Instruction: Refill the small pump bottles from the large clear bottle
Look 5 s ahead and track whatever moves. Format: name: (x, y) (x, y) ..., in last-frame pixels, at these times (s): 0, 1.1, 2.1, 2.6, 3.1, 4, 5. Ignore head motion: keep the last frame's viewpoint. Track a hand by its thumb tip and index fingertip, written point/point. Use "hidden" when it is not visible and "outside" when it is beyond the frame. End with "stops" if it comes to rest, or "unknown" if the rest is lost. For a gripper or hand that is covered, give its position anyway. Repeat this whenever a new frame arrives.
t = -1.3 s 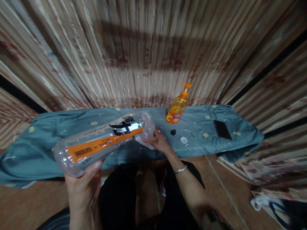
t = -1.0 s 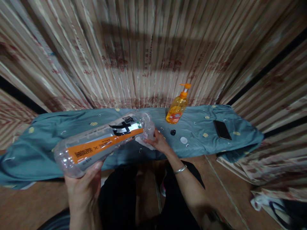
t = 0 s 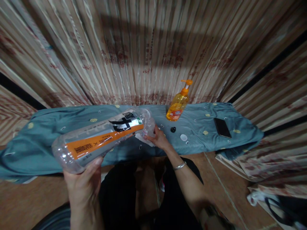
large clear bottle with orange label: (99, 139) (100, 137) (103, 139) (105, 139) (106, 138) (101, 138) (102, 139)
left hand: (110, 154)/(87, 137) (109, 153)/(91, 139) (105, 153)/(86, 142) (105, 153)/(90, 145) (105, 152)/(93, 141) (100, 150)/(86, 141) (98, 149)/(90, 143)

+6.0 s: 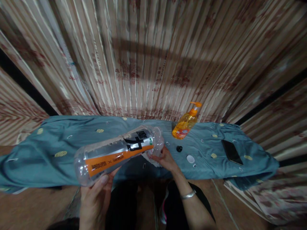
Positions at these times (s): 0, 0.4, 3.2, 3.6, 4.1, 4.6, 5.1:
large clear bottle with orange label: (115, 155) (116, 152) hidden (116, 151) (114, 151) (112, 152) (108, 154)
left hand: (108, 168)/(102, 157) (111, 166)/(102, 151) unknown
right hand: (149, 156)/(153, 143) (159, 149)/(165, 134) (195, 127)/(191, 133) (158, 146)/(161, 132) (149, 150)/(154, 140) (149, 152)/(153, 139) (147, 152)/(153, 139)

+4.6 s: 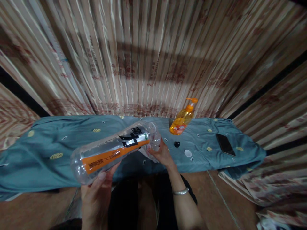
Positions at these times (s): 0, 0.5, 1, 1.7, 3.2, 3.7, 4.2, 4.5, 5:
large clear bottle with orange label: (111, 151) (108, 152) (110, 151) (112, 147) (109, 147) (112, 147) (109, 148) (106, 148) (105, 149)
left hand: (107, 165)/(101, 154) (103, 167)/(96, 158) (102, 167)/(97, 157) (101, 160)/(103, 158) (98, 159)/(102, 150) (116, 156)/(112, 164) (113, 155)/(113, 161) (111, 157)/(110, 155) (113, 158)/(111, 161)

